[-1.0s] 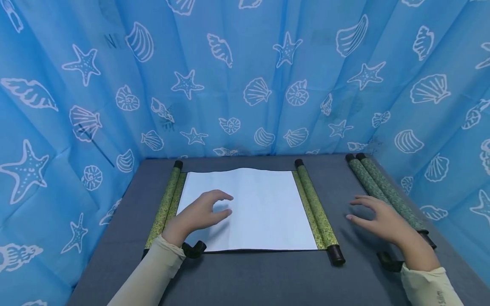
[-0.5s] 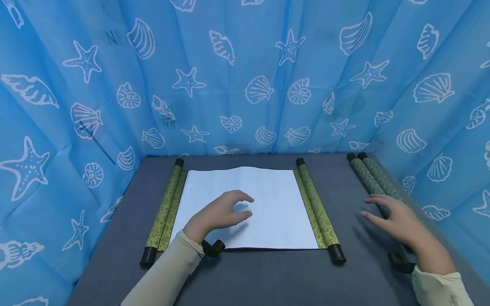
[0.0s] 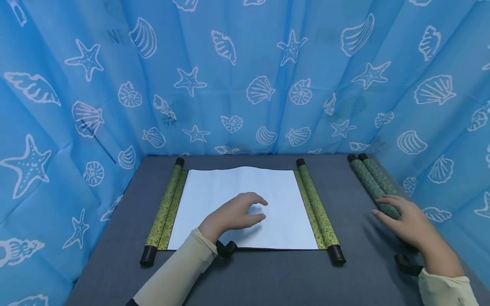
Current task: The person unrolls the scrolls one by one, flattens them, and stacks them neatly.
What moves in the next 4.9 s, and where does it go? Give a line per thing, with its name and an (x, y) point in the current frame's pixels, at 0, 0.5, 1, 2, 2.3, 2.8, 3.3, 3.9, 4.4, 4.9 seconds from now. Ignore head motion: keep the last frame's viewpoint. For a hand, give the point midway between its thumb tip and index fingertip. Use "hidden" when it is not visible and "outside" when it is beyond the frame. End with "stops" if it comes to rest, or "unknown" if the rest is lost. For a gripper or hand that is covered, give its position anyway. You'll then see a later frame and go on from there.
left hand: (271, 211) (285, 209) (298, 214) (338, 224) (353, 228) (369, 232) (376, 236) (378, 223) (386, 225) (390, 226)
right hand: (377, 206) (388, 203) (398, 205) (407, 209) (405, 210) (404, 209) (411, 207) (409, 208) (408, 209) (401, 211)

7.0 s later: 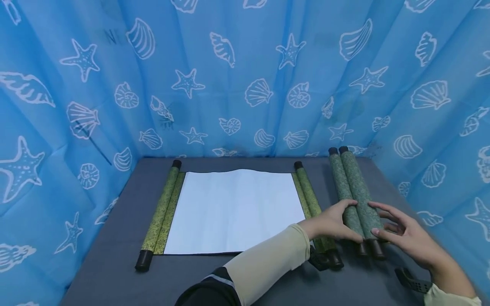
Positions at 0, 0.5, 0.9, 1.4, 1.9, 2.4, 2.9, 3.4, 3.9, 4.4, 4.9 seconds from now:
dark green patterned scroll: (353, 194) (334, 186) (319, 185) (301, 185) (278, 188) (261, 182) (256, 182) stops
left hand: (366, 219) (343, 211) (327, 212) (306, 213) (281, 218) (263, 213) (257, 210) (256, 199) (254, 199) (252, 204) (248, 199)
right hand: (377, 215) (353, 208) (334, 206) (311, 207) (286, 210) (268, 205) (261, 200) (261, 202) (263, 204) (274, 191) (273, 193)

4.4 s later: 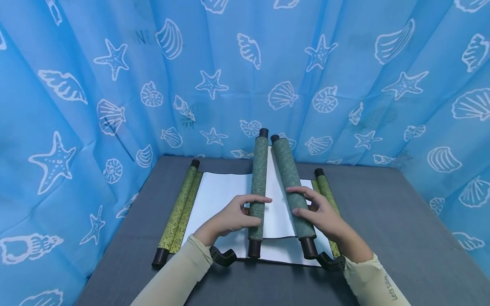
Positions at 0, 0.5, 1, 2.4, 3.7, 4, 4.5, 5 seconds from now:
left hand: (271, 211) (267, 205) (266, 203) (252, 186) (248, 187) stops
right hand: (295, 199) (294, 201) (292, 204) (302, 200) (311, 191) (307, 192) (313, 189) (316, 188)

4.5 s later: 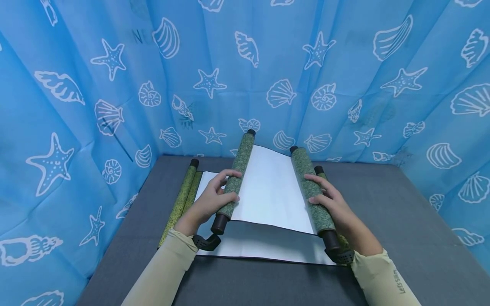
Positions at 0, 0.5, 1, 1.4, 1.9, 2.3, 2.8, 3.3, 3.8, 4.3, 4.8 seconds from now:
left hand: (245, 186) (246, 188) (241, 178) (238, 176) (237, 178) (237, 180) (238, 184) (242, 186) (238, 179) (233, 177) (231, 175)
right hand: (312, 187) (315, 186) (323, 184) (322, 182) (322, 185) (319, 188) (326, 183) (322, 189) (332, 183) (334, 182) (331, 185)

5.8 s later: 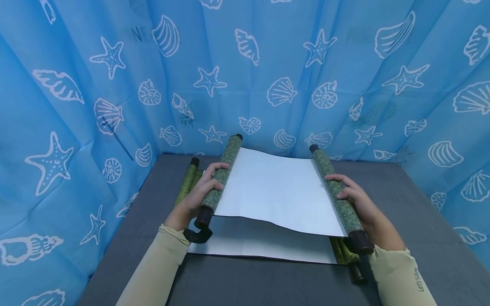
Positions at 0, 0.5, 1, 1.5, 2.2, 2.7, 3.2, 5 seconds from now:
dark green patterned scroll: (277, 186) (281, 185) (285, 185) (286, 184) (294, 186) (294, 186) (298, 187) (296, 192)
left hand: (231, 175) (230, 175) (232, 182) (234, 183) (234, 183) (238, 190) stops
right hand: (335, 185) (337, 184) (343, 181) (345, 181) (361, 176) (363, 179) (371, 179) unknown

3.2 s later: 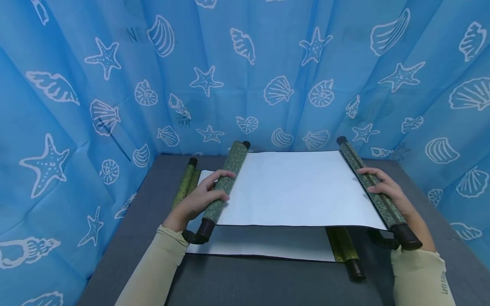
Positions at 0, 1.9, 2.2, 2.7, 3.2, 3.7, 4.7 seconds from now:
left hand: (237, 186) (234, 188) (229, 186) (230, 188) (227, 183) (225, 183) (228, 189)

